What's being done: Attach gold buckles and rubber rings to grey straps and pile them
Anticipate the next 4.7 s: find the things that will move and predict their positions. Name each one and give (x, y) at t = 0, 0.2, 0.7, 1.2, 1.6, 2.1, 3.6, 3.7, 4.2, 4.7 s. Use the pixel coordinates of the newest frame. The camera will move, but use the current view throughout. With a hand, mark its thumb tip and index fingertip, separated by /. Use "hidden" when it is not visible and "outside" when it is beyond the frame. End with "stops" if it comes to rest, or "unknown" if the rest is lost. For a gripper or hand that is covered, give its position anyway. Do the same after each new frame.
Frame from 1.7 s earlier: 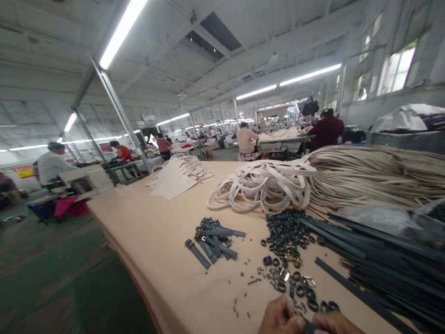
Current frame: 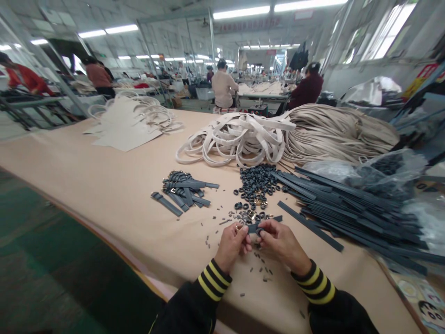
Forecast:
grey strap with gold buckle: (259, 225) (259, 227) (260, 229) (260, 228) (260, 228) (259, 229) (266, 243) (265, 244) (266, 246) (266, 249)
dark rubber ring: (259, 231) (260, 229) (258, 229) (257, 229) (256, 229) (255, 229) (264, 242) (263, 243) (264, 245) hidden
left hand: (249, 226)/(247, 234) (251, 226)/(248, 234) (249, 227)/(248, 233) (251, 226)/(248, 234) (252, 227)/(249, 234) (251, 227)/(249, 234) (262, 237)/(259, 244) (262, 238)/(259, 245) (264, 242)/(261, 249) (266, 246)/(263, 250)
right hand: (260, 231)/(259, 229) (261, 228)/(259, 226) (260, 228)/(260, 229) (261, 229)/(258, 229) (261, 232)/(258, 228) (259, 232)/(257, 229) (271, 246)/(275, 261) (270, 246)/(274, 261) stops

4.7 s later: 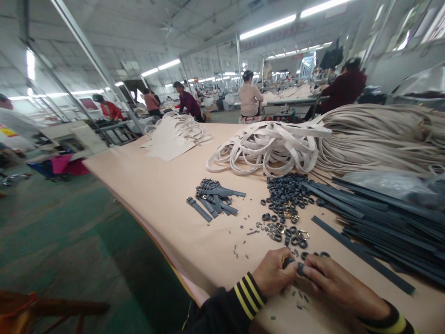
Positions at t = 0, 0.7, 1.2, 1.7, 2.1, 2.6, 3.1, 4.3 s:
left hand: (300, 265)/(297, 269) (299, 263)/(296, 265) (300, 267)/(298, 265) (291, 255)/(293, 250) (293, 257)/(295, 258) (292, 254)/(293, 255) (292, 255)/(293, 256) (291, 266)/(303, 257)

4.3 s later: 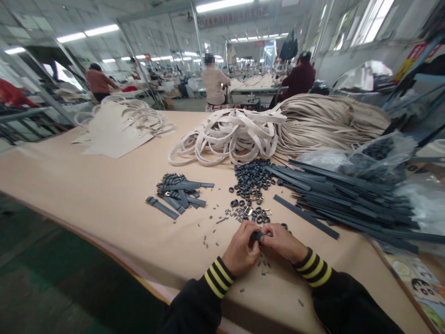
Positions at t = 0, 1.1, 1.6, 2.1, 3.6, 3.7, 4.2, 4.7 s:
grey strap with gold buckle: (259, 238) (251, 237) (171, 199) hidden (167, 200) stops
grey strap: (305, 216) (305, 216) (297, 211) (298, 211) (267, 245) (271, 239) (272, 213) (276, 215)
left hand: (255, 244)/(264, 234) (249, 234)/(249, 230) (158, 192)/(154, 193) unknown
right hand: (261, 239)/(266, 240) (256, 240)/(258, 244) (295, 208)/(296, 206) (293, 210)/(290, 210) (262, 240)/(265, 246) (264, 230)/(266, 237) (276, 210)/(277, 213) (269, 233)/(265, 235)

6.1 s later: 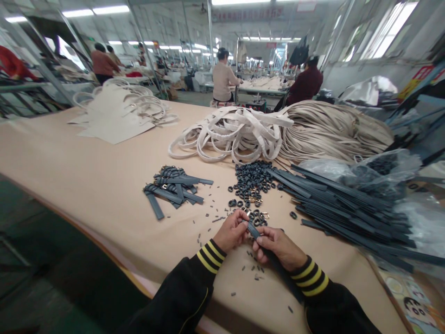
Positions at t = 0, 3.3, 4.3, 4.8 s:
grey strap: (271, 256) (256, 239) (288, 216) (283, 217)
left hand: (249, 222)/(248, 221) (257, 234)/(259, 238) (266, 216)/(266, 214) (275, 213)/(267, 215)
right hand: (256, 238)/(254, 238) (256, 243)/(255, 252) (286, 215)/(283, 221) (277, 221)/(275, 224)

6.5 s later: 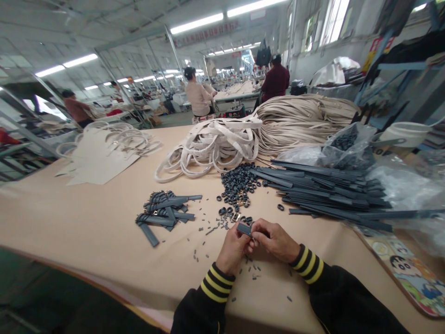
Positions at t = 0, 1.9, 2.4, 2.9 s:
grey strap: (245, 230) (248, 237) (254, 251) (257, 261)
gold buckle: (252, 238) (254, 242) (253, 248) (251, 256)
left hand: (254, 229)/(251, 232) (253, 242)/(253, 238) (250, 255)/(252, 248) (249, 261)/(248, 257)

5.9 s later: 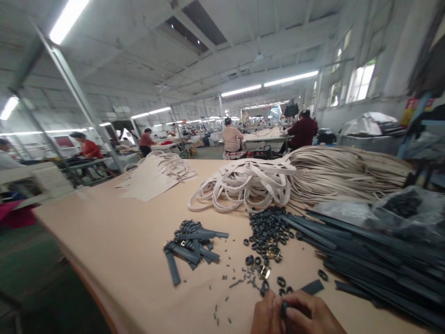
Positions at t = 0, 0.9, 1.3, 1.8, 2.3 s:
grey strap: (300, 297) (301, 299) (307, 318) (304, 322) (305, 330)
left hand: (283, 297)/(285, 317) (295, 305)/(294, 314) (299, 314)/(296, 322) (298, 313)/(298, 322) (300, 321)/(303, 331)
right hand: (289, 309)/(282, 309) (302, 307)/(295, 298) (316, 330)/outside (310, 329)/outside outside

